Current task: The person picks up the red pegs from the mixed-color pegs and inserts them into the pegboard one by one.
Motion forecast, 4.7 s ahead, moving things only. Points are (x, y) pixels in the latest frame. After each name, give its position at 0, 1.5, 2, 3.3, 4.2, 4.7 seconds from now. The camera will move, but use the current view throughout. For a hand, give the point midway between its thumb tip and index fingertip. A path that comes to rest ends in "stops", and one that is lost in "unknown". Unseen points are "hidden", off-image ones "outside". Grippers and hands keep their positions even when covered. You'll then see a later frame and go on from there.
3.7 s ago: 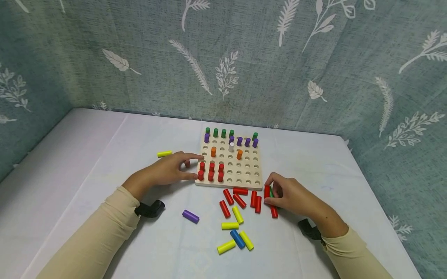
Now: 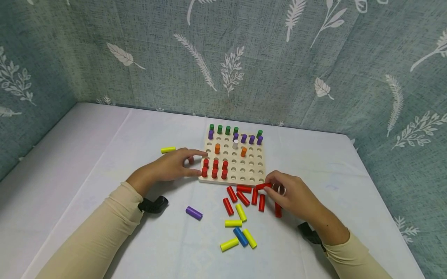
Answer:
red cylindrical peg: (264, 186) (261, 187) (260, 187) (258, 190) (256, 182) (246, 172)
right hand: (257, 187) (255, 189) (255, 189) (252, 193) (251, 185) (240, 175)

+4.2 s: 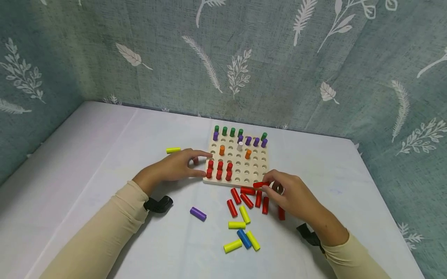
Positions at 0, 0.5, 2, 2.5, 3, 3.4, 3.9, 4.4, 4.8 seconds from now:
red cylindrical peg: (261, 184) (251, 174) (242, 169) (240, 168) stops
right hand: (256, 187) (245, 177) (237, 172) (235, 170) (233, 171) (233, 170) (229, 184) (224, 198) (223, 204)

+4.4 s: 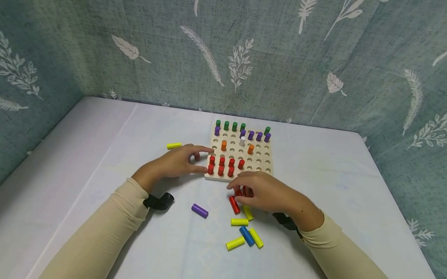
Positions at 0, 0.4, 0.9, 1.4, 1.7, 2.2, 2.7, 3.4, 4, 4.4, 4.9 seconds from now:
red cylindrical peg: (235, 205) (235, 205) (234, 205) (234, 204) (234, 204) (235, 204) (235, 203) (236, 190) (243, 181) (246, 176) (246, 172)
right hand: (225, 195) (224, 202) (224, 206) (225, 207) (226, 207) (226, 206) (226, 203) (228, 186) (235, 179) (237, 175) (239, 173)

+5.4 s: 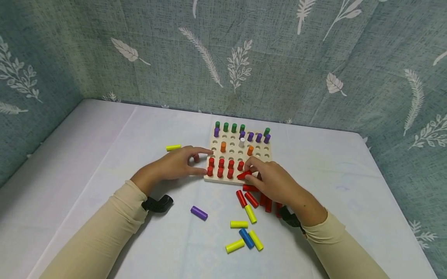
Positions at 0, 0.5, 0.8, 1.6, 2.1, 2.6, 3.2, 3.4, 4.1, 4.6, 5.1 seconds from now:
right hand: (238, 176) (237, 178) (236, 179) (236, 177) (236, 177) (234, 177) (235, 176) (236, 176) (241, 187) (239, 190) (237, 193)

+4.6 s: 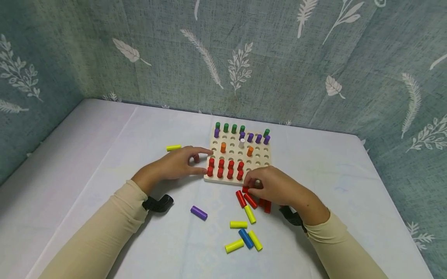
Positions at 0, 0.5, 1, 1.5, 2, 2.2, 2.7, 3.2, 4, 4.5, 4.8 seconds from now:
red cylindrical peg: (249, 191) (248, 194) (247, 197) (247, 193) (247, 186) (245, 182) (245, 180) (246, 179) (248, 173) (249, 167) (248, 169)
right hand: (240, 191) (238, 194) (237, 197) (237, 195) (237, 187) (236, 184) (235, 181) (236, 181) (237, 174) (239, 167) (238, 168)

